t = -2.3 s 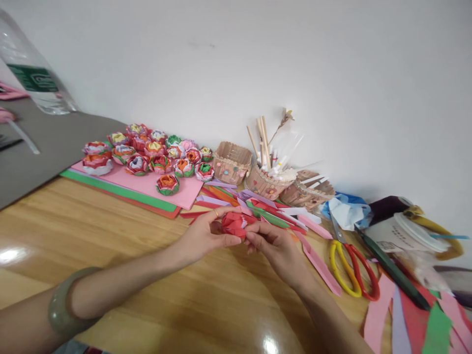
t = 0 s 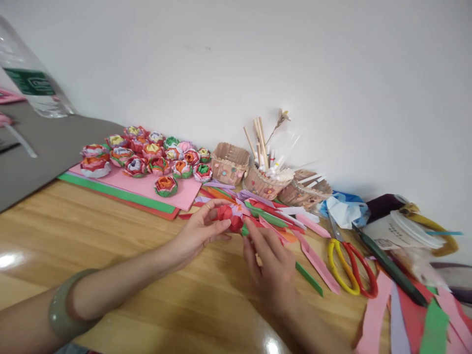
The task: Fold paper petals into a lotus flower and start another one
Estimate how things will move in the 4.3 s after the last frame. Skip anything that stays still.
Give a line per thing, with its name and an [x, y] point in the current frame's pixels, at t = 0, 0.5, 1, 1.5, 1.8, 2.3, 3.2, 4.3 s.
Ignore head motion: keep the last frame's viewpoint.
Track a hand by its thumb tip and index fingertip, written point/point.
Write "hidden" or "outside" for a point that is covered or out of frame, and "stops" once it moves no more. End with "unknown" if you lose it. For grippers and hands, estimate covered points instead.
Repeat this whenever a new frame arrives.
red and lilac paper lotus flower: [231, 217] [238, 216] [242, 219] [239, 220] [237, 219] [234, 221] [232, 224] [233, 228]
left hand: [233, 221]/[228, 204] [230, 215]/[230, 213] [239, 234]/[239, 206] [238, 236]/[234, 200] [237, 229]/[233, 206] [236, 231]/[232, 209] [239, 232]/[229, 216] [240, 235]/[232, 218]
right hand: [248, 242]/[241, 217] [241, 234]/[246, 225] [245, 235]/[245, 238] [250, 238]/[247, 242] [249, 236]/[245, 235] [239, 238]/[237, 239] [245, 235]/[237, 237] [238, 238]/[238, 244]

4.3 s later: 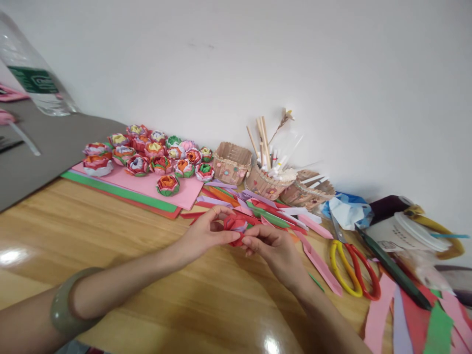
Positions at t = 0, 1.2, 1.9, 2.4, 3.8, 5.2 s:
left hand: [242, 235]/[234, 219] [243, 242]/[235, 222] [242, 240]/[233, 222] [243, 244]/[234, 227] [240, 235]/[232, 211] [239, 230]/[236, 206]
right hand: [240, 238]/[240, 244] [236, 247]/[244, 252] [236, 246]/[243, 251] [233, 250]/[244, 253] [250, 239]/[240, 232] [243, 234]/[244, 241]

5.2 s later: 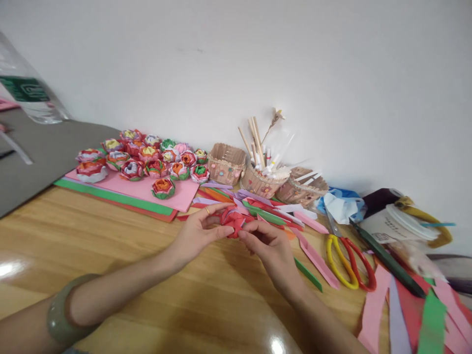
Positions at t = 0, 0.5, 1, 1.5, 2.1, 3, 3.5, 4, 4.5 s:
left hand: [234, 229]/[232, 206] [235, 229]/[229, 212] [234, 224]/[226, 211] [236, 234]/[229, 216] [238, 236]/[231, 220] [238, 237]/[229, 218] [237, 238]/[229, 219] [236, 233]/[226, 217] [234, 227]/[220, 213]
right hand: [238, 232]/[240, 239] [241, 234]/[237, 235] [245, 227]/[237, 227] [236, 237]/[238, 240] [235, 239]/[240, 244] [231, 242]/[243, 248] [232, 244]/[240, 249] [236, 235]/[238, 244] [241, 227]/[241, 232]

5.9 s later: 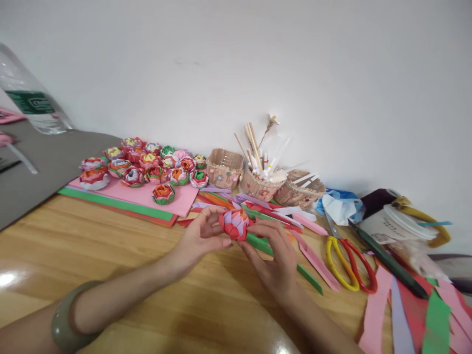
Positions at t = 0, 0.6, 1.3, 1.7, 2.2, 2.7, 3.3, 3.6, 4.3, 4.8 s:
red and lilac paper lotus flower: [235, 223] [229, 218] [230, 220] [229, 221] [228, 224] [227, 224] [227, 224] [229, 226] [229, 224] [229, 231]
left hand: [235, 240]/[224, 216] [232, 231]/[221, 214] [231, 230]/[220, 213] [231, 227]/[223, 212] [232, 227]/[222, 218] [230, 222]/[221, 218] [231, 223]/[221, 218] [233, 230]/[223, 220] [229, 226]/[224, 213] [232, 243]/[223, 217]
right hand: [243, 239]/[245, 231] [242, 239]/[238, 225] [239, 236]/[247, 240] [238, 237]/[235, 238] [243, 233]/[234, 235] [237, 235]/[233, 234] [237, 232]/[234, 239] [232, 242]/[237, 245] [236, 235]/[235, 235] [247, 244]/[246, 244]

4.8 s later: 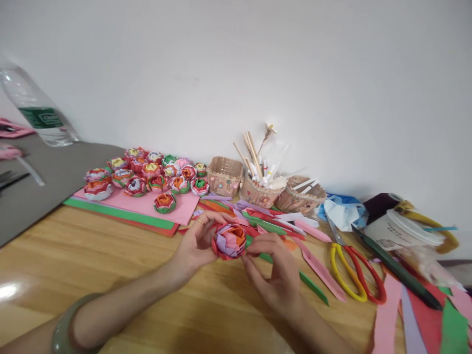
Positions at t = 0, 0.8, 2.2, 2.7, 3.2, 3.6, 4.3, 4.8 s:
red and lilac paper lotus flower: [229, 240] [222, 249] [235, 250] [236, 244] [228, 234] [230, 235] [233, 232] [229, 225]
left hand: [232, 252]/[223, 226] [240, 268]/[231, 235] [227, 276]/[236, 236] [232, 266]/[237, 228] [218, 218]/[237, 226] [219, 218]/[240, 225] [228, 232]/[232, 217] [229, 236]/[227, 206]
right hand: [247, 253]/[246, 253] [223, 281]/[237, 236] [232, 271]/[242, 240] [232, 265]/[245, 237] [240, 252]/[245, 238] [236, 250]/[239, 240] [236, 245]/[243, 239] [240, 248]/[238, 236]

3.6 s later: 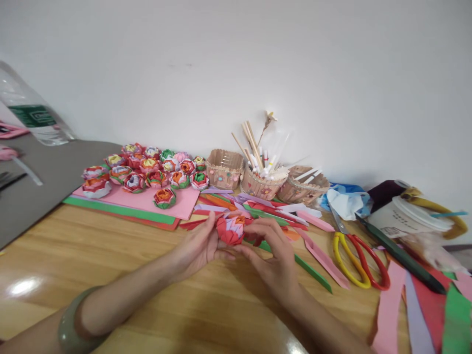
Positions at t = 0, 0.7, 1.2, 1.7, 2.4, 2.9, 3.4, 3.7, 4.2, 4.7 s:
red and lilac paper lotus flower: [232, 228] [234, 225] [230, 218] [234, 225] stops
left hand: [219, 211]/[241, 217] [230, 225]/[233, 211] [230, 229]/[228, 199] [234, 236]/[235, 207] [236, 236]/[235, 213] [231, 231]/[230, 210] stops
right hand: [238, 243]/[240, 233] [238, 238]/[244, 232] [242, 240]/[239, 228] [237, 240]/[240, 241] [248, 237]/[240, 242] [246, 229]/[241, 246] [247, 231]/[240, 241] [248, 231]/[241, 240] [250, 234]/[240, 236] [244, 230]/[236, 236]

